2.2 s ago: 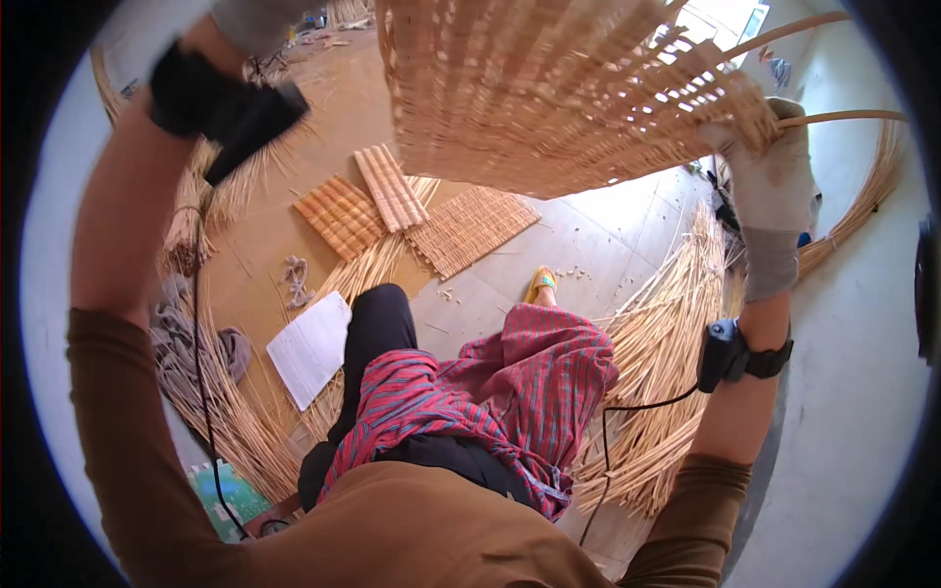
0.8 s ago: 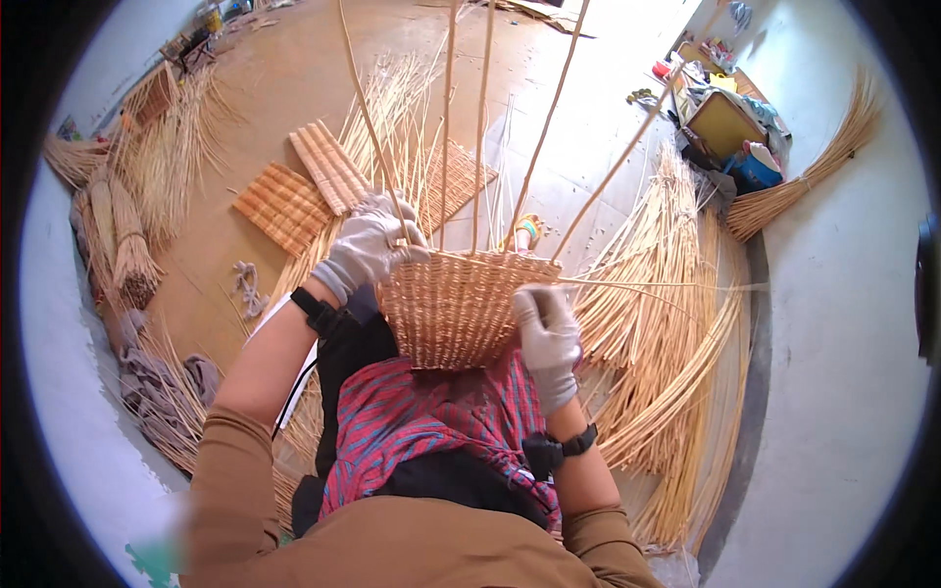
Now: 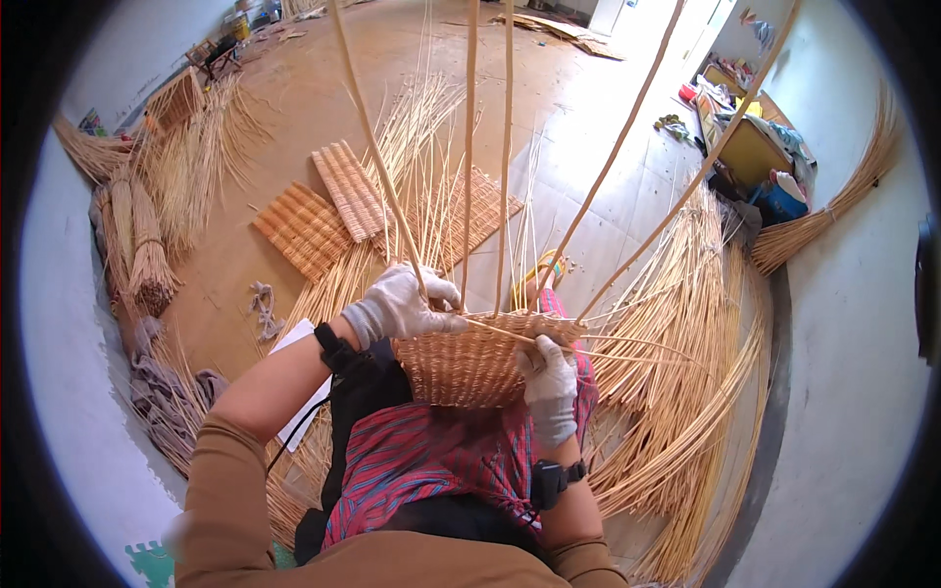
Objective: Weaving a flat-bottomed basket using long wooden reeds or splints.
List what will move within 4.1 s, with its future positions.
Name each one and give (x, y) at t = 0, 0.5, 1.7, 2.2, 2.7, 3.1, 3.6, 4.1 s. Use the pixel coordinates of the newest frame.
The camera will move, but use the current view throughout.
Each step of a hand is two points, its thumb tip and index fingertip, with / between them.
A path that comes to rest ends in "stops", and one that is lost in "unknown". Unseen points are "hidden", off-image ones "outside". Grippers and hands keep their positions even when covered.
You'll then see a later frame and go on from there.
woven reed basket: (470, 357) (464, 355) (484, 358) (487, 355) (484, 361) (502, 355) stops
left hand: (460, 326)/(455, 308) (467, 319)/(463, 288) (496, 325)/(474, 306) (501, 320)/(496, 289) (491, 325)/(500, 297) (509, 324)/(509, 296) (534, 324)/(512, 305) (521, 330)/(538, 298)
right hand: (547, 339)/(542, 333) (499, 256)/(495, 232) (566, 330)/(576, 333) (555, 292)/(552, 275) (526, 289)/(539, 260) (597, 335)/(607, 340) (577, 379)/(576, 373) (558, 276)/(564, 268)

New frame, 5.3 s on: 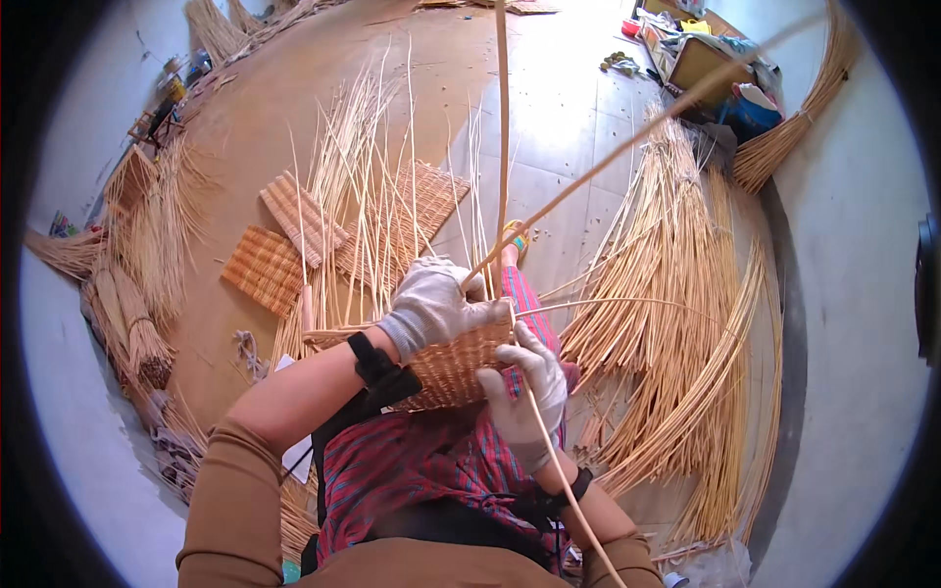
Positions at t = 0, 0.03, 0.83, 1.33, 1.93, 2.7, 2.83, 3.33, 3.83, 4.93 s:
woven reed basket: (448, 362) (450, 360) (461, 360) (471, 353) (460, 355) (485, 354) (479, 358) (472, 358) (472, 358) (466, 348)
short wooden stick: hidden hidden hidden hidden (588, 425) (608, 350) (569, 304) (515, 282) (505, 277) hidden
left hand: (506, 309)/(470, 306) (506, 308)/(470, 307) (487, 321)/(496, 291) (490, 308)/(499, 281) (456, 296)/(465, 278) (485, 314)/(494, 290) (490, 328)/(501, 294) (500, 330)/(512, 288) (500, 324)/(513, 296) (503, 309)/(508, 297)
right hand: (530, 340)/(536, 335) (527, 347)/(529, 341) (563, 239)/(543, 198) (561, 274)/(555, 258) (590, 434)/(596, 427) (611, 356)/(625, 322) (574, 307)/(583, 262) (528, 276)/(518, 240) (595, 264)/(587, 226) (602, 267)/(588, 252)

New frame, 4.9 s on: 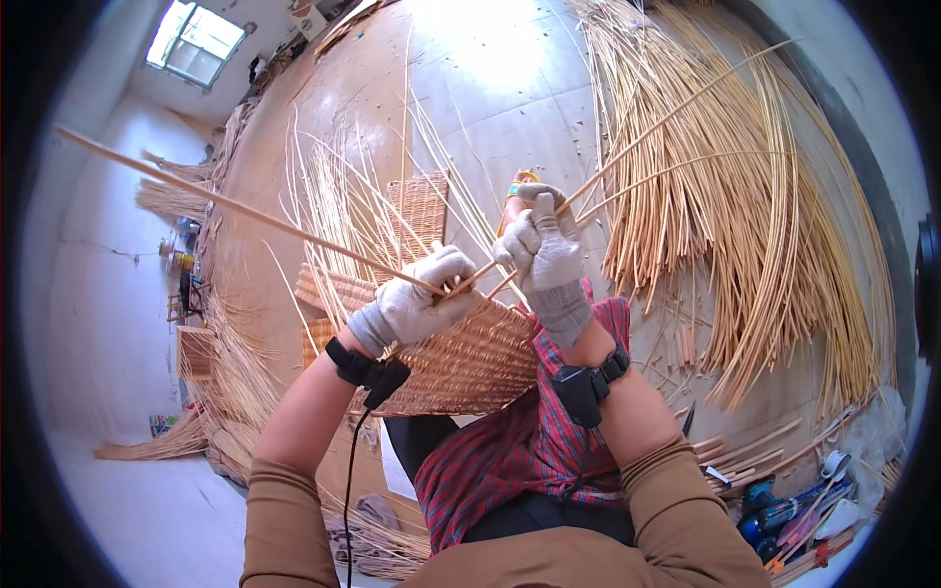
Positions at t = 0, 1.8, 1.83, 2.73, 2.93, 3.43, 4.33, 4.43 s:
left hand: (473, 298)/(469, 285) (466, 288)/(463, 276) (465, 287)/(462, 274) (465, 281)/(461, 269) (468, 282)/(463, 272) (475, 289)/(467, 279) (459, 283)/(460, 265) (466, 278)/(465, 262)
right hand: (547, 193)/(521, 188) (488, 296)/(500, 299) (487, 293)/(500, 296) (472, 352)/(478, 336) (506, 323)/(514, 313) (451, 252)/(454, 252) (467, 274)/(461, 264) (419, 229)/(417, 217)

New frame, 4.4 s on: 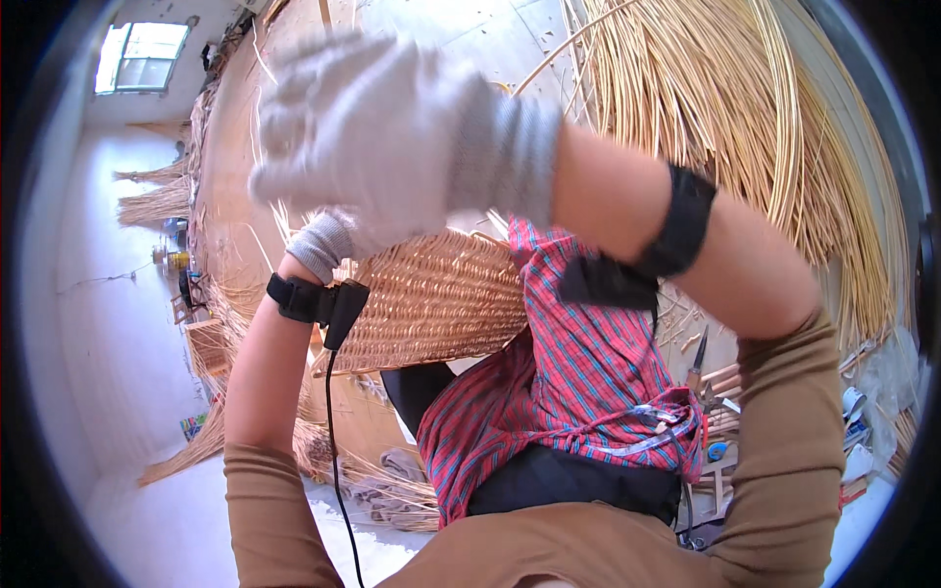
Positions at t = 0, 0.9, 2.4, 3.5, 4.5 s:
woven reed basket: (431, 298) (350, 357) (319, 442) (329, 425) (325, 425)
left hand: (425, 215)/(423, 198) (292, 359)/(273, 320) (299, 442)/(280, 425) (309, 433)/(291, 420) (333, 433)/(267, 397)
right hand: (340, 173)/(338, 160) (351, 341)/(310, 283) (288, 476)/(293, 466) (346, 384)/(343, 362) (256, 315)/(254, 298)

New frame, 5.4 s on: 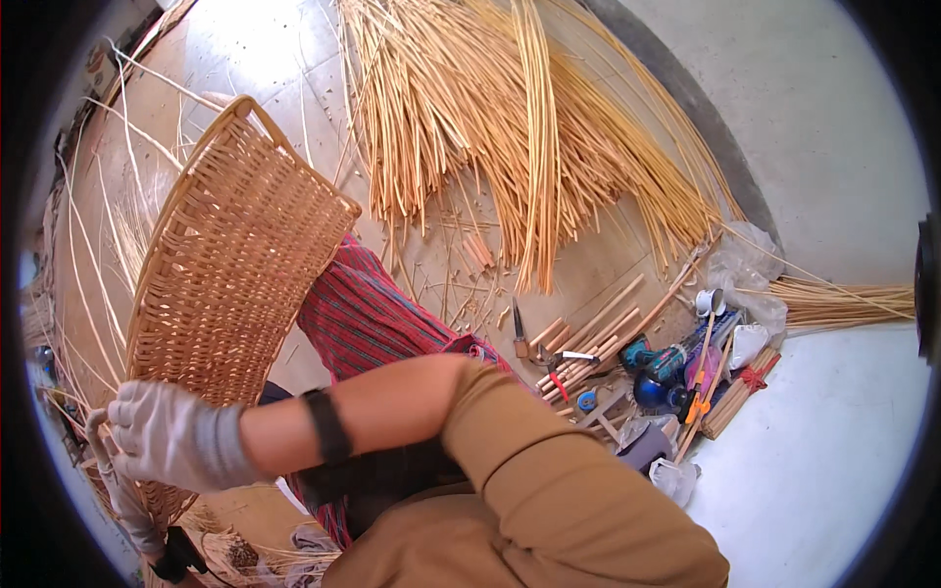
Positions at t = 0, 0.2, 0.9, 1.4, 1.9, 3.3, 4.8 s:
woven reed basket: (228, 265) (217, 315) (203, 342) (198, 358) (212, 354) (208, 349) (199, 359)
pointed knife with wooden handle: (519, 332) (486, 351) (301, 441) (162, 490) (139, 487) (128, 459) hidden
left hand: (122, 446)/(106, 415) (128, 467)/(106, 433) (108, 403)/(104, 390) (111, 376)/(106, 366) (115, 349)/(110, 338) (115, 365)/(101, 344) (108, 365)/(92, 348)
right hand: (161, 472)/(147, 459) (372, 371)/(376, 367) (508, 334)/(514, 326) (217, 429)/(176, 424) (176, 412)/(147, 404) (163, 377)/(141, 364) (241, 403)/(228, 395)

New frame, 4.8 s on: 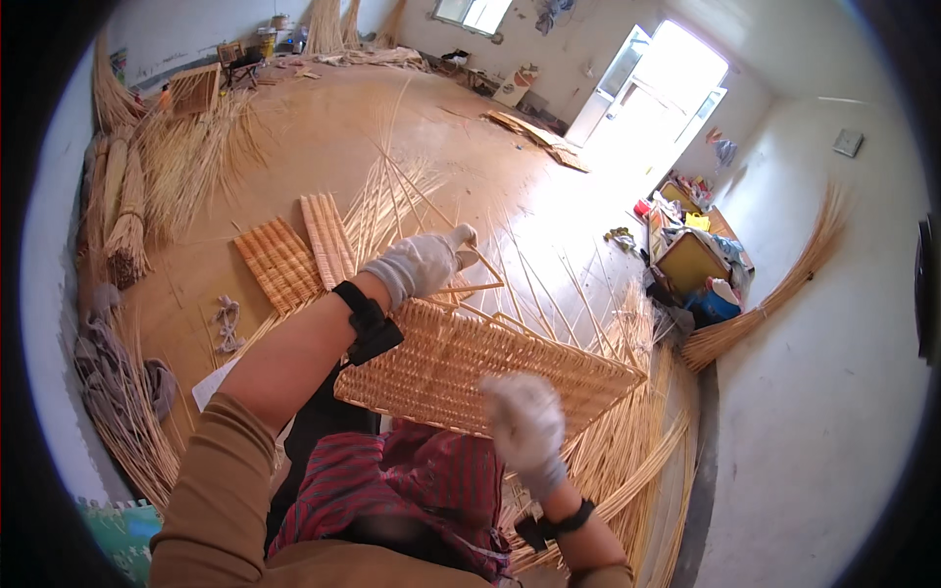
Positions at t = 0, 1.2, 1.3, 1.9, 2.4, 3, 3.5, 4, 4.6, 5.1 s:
woven reed basket: (478, 367) (468, 371) (468, 371) (485, 378) (479, 373) (474, 371) (480, 373) (432, 299) (450, 349) (463, 334)
left hand: (460, 261)/(470, 242) (458, 276)/(459, 271) (452, 283)/(457, 278) (482, 288)/(480, 274) (477, 294)/(472, 284) (477, 291)/(472, 278) (471, 286)/(464, 275) (312, 238)/(320, 225) (343, 247)/(331, 247) (362, 255)/(353, 251)
right hand: (485, 420)/(482, 406) (496, 306)/(493, 309) (501, 301)/(497, 306) (517, 307)/(510, 304) (493, 310)/(493, 309) (482, 310)/(489, 308) (484, 309)/(479, 301) (420, 451)/(417, 450) (389, 401)/(392, 402) (387, 416)/(392, 416)

